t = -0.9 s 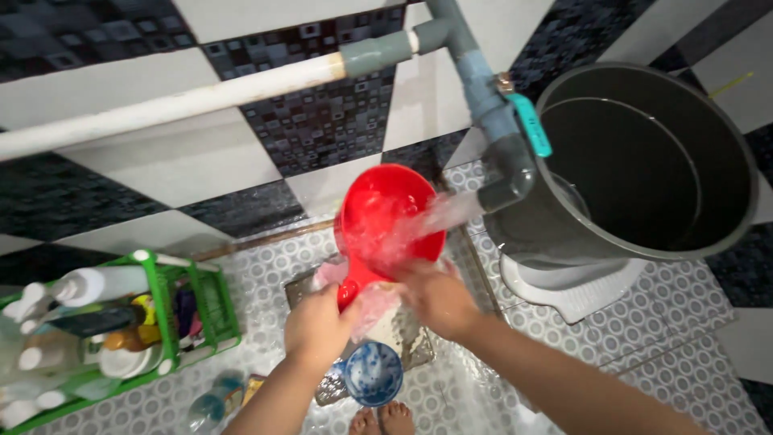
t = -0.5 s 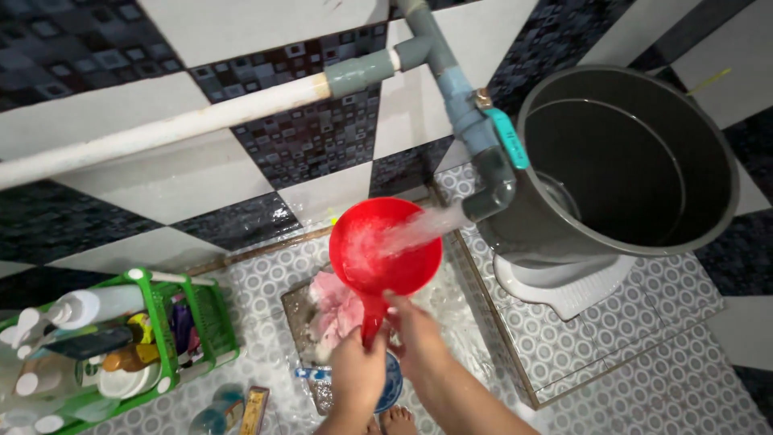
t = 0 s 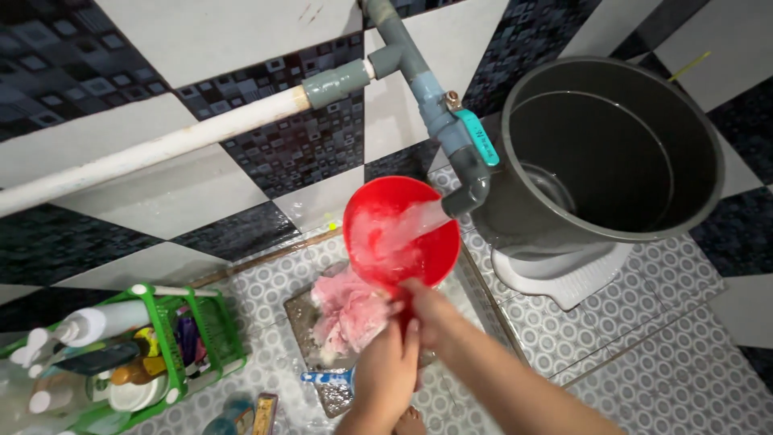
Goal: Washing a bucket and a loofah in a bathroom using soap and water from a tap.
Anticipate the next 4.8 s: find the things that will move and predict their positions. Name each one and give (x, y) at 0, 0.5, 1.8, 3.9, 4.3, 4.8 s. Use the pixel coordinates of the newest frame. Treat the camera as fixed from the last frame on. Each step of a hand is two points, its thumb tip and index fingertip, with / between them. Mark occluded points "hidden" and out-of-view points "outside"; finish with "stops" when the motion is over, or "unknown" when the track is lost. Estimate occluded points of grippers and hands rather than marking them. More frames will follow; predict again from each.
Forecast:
red plastic water dipper: (400, 239) (444, 243) (459, 232) outside hidden hidden
teal tap lever: (477, 137) (477, 137) (460, 136) hidden hidden hidden
left hand: (410, 323)/(400, 318) (498, 136)/(407, 101) (456, 165)/(400, 118) (629, 398)/(646, 395) outside unknown
right hand: (405, 280)/(397, 292) (443, 271)/(439, 287) (472, 258)/(473, 275) unknown

